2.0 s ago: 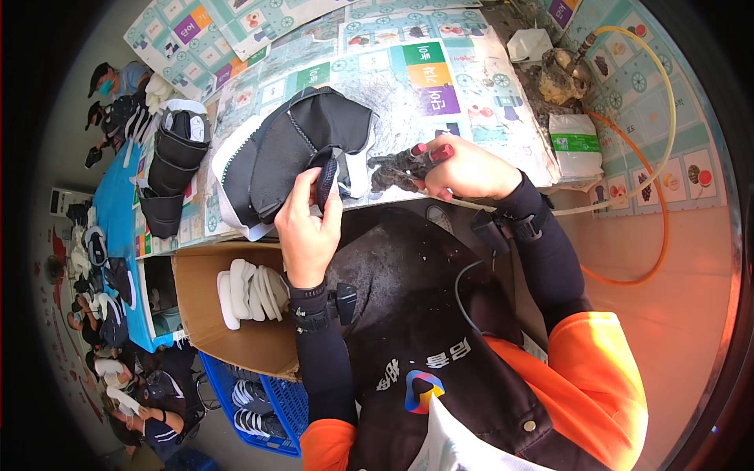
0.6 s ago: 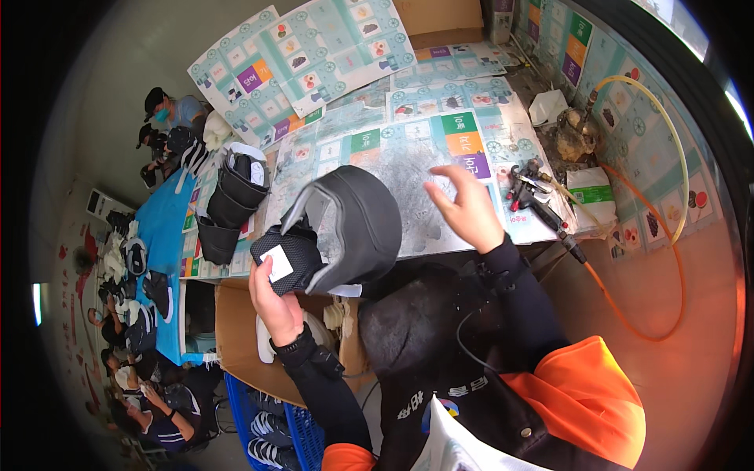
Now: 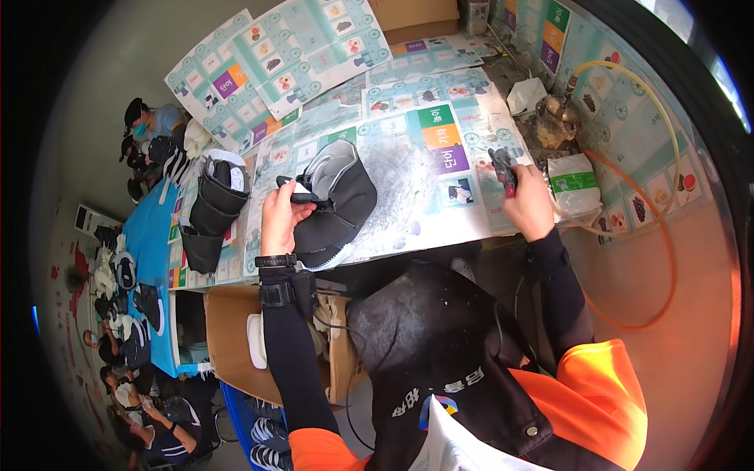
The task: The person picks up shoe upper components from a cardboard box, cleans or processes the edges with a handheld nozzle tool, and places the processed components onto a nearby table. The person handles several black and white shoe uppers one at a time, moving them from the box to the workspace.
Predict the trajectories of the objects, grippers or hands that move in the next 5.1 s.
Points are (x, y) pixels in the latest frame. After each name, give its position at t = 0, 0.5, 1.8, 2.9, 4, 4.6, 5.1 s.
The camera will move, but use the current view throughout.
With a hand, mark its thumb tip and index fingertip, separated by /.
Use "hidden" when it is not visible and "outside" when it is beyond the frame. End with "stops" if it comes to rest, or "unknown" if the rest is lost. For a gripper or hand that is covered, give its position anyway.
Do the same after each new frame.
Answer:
spray gun with red knobs: (504, 171) (439, 218) (450, 227) (449, 242) (451, 225) (457, 225) (457, 230)
black shoe upper with gray lining: (332, 203) (335, 206) (325, 186) (329, 180) (338, 182) stops
left hand: (291, 181)/(300, 190) (295, 188)/(301, 195) (292, 162)/(291, 162) (298, 150)/(297, 140) (310, 158)/(320, 148) (309, 161)/(317, 152) (309, 163)/(315, 153)
right hand: (511, 189)/(514, 174) (438, 248)/(431, 240) (442, 256)/(442, 246) (455, 268)/(450, 254) (451, 252)/(443, 239) (458, 249)/(455, 239) (461, 254)/(457, 243)

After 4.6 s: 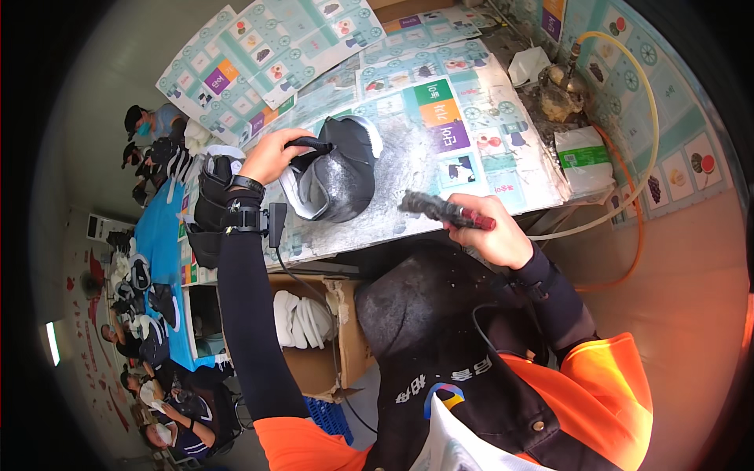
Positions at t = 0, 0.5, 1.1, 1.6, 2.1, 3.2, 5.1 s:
spray gun with red knobs: (448, 212) (450, 216) (456, 208) (503, 166) (495, 117) (517, 127) (517, 127)
black shoe upper with gray lining: (333, 168) (331, 170) (337, 169) (315, 165) (110, 251) hidden hidden
black shoe upper with white lining: (204, 248) (204, 248) (204, 248) (204, 248) (204, 248) (204, 248) (199, 328)
left hand: (303, 150)/(310, 140) (303, 152)/(309, 141) (305, 151)/(311, 140) (296, 151)/(294, 138) (109, 313)/(112, 313) (159, 294)/(147, 298) (217, 320)/(208, 325)
right hand: (458, 233)/(454, 223) (461, 238)/(457, 227) (464, 233)/(462, 224) (510, 192)/(497, 165) (508, 148)/(498, 117) (480, 181)/(468, 169) (324, 352)/(294, 357)

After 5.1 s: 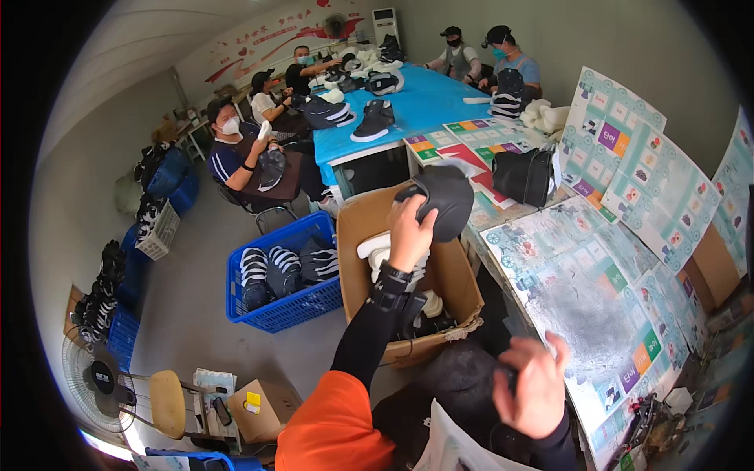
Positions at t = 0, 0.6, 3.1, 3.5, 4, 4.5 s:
black shoe upper with white lining: (438, 203) (460, 361) hidden (547, 361) (492, 352) (437, 339)
left hand: (435, 212)/(425, 202) (459, 343)/(463, 329) (603, 380)/(620, 374) (528, 319)/(547, 306) (434, 338)/(443, 317) (431, 319)/(433, 299)
right hand: (504, 374)/(502, 353) (500, 362)/(490, 331) (561, 371)/(588, 344) (550, 364)/(576, 337) (399, 385)/(340, 291) (455, 328)/(458, 295)

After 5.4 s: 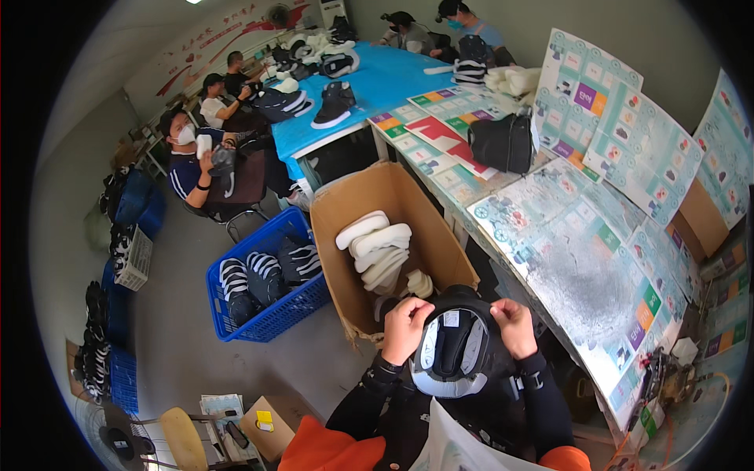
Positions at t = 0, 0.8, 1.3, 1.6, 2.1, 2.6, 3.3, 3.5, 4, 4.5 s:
spray gun with red knobs: (655, 371) (655, 371) (655, 371) (655, 371) (655, 371) (651, 361) (653, 359) (643, 358) (638, 359) (634, 357)
black shoe upper with white lining: (455, 345) (470, 312) (499, 321) (557, 274) (620, 278) (601, 264) (598, 265) (602, 265) stops
left hand: (430, 306)/(425, 308) (434, 255)/(450, 244) (480, 275)/(488, 263) (506, 247)/(515, 249) (585, 227)/(585, 233) (585, 225)/(576, 230) (582, 223)/(572, 226) (583, 224)/(577, 228) stops
right hand: (490, 310)/(490, 312) (531, 289)/(533, 263) (547, 292)/(543, 295) (547, 308)/(536, 315) (635, 374)/(653, 363) (640, 380)/(658, 369) (639, 385)/(644, 365) (631, 377)/(634, 358) (627, 375)/(630, 359) (623, 372)/(625, 357)

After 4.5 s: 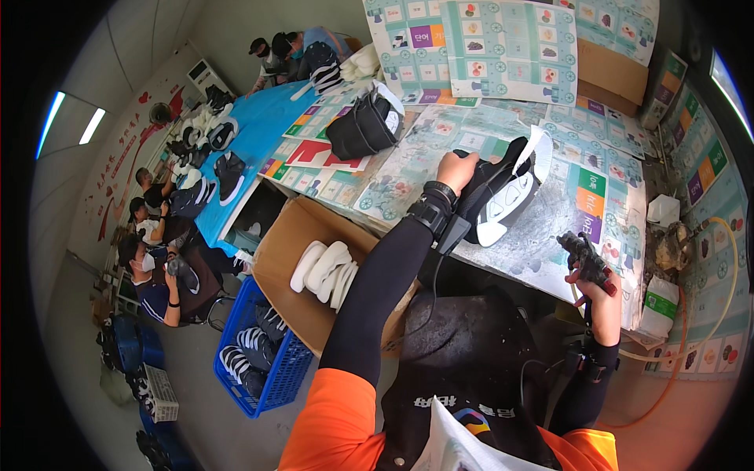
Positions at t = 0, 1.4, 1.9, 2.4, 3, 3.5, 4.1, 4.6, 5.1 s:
spray gun with red knobs: (586, 261) (578, 262) (592, 264) (605, 261) (593, 280) (536, 333) (491, 329) (528, 260) (548, 221)
left hand: (475, 155)/(473, 165) (472, 156)/(471, 168) (358, 188)/(381, 174) (267, 295)/(268, 278) (310, 235)/(307, 213) (369, 282)/(389, 224) (355, 138)/(397, 116) (349, 385)/(417, 345) (417, 380)/(450, 358)
right hand: (584, 282)/(579, 264) (576, 285)/(571, 267) (591, 285)/(585, 267) (605, 275)/(601, 255) (595, 296)/(587, 276) (560, 343)/(543, 315) (524, 349)/(504, 330) (561, 279)/(545, 261) (566, 244)/(556, 217)

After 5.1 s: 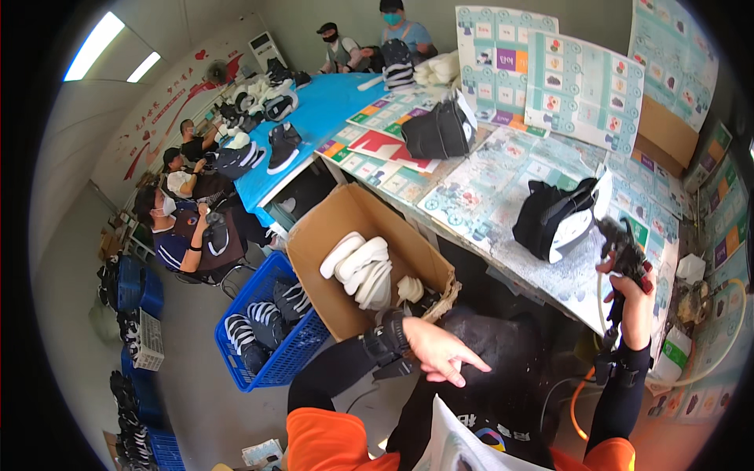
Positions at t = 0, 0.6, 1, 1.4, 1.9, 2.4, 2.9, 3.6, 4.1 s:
spray gun with red knobs: (623, 253) (634, 302) (611, 289) (607, 267) (618, 261) (597, 267) (609, 261) (591, 282) (602, 261)
left hand: (456, 386)/(487, 372) (422, 187)/(432, 190) (546, 169)/(540, 197) (540, 179)/(529, 187) (538, 180)/(526, 189) (536, 180)/(523, 187) (537, 179)/(525, 187) (537, 178)/(528, 185) (531, 162)/(532, 172)
right hand: (620, 281)/(614, 256) (629, 314)/(625, 303) (606, 307)/(605, 298) (613, 283)/(608, 279) (616, 279)/(613, 274) (599, 284)/(596, 280) (611, 277)/(608, 273) (597, 297)/(594, 292) (606, 278)/(603, 270)

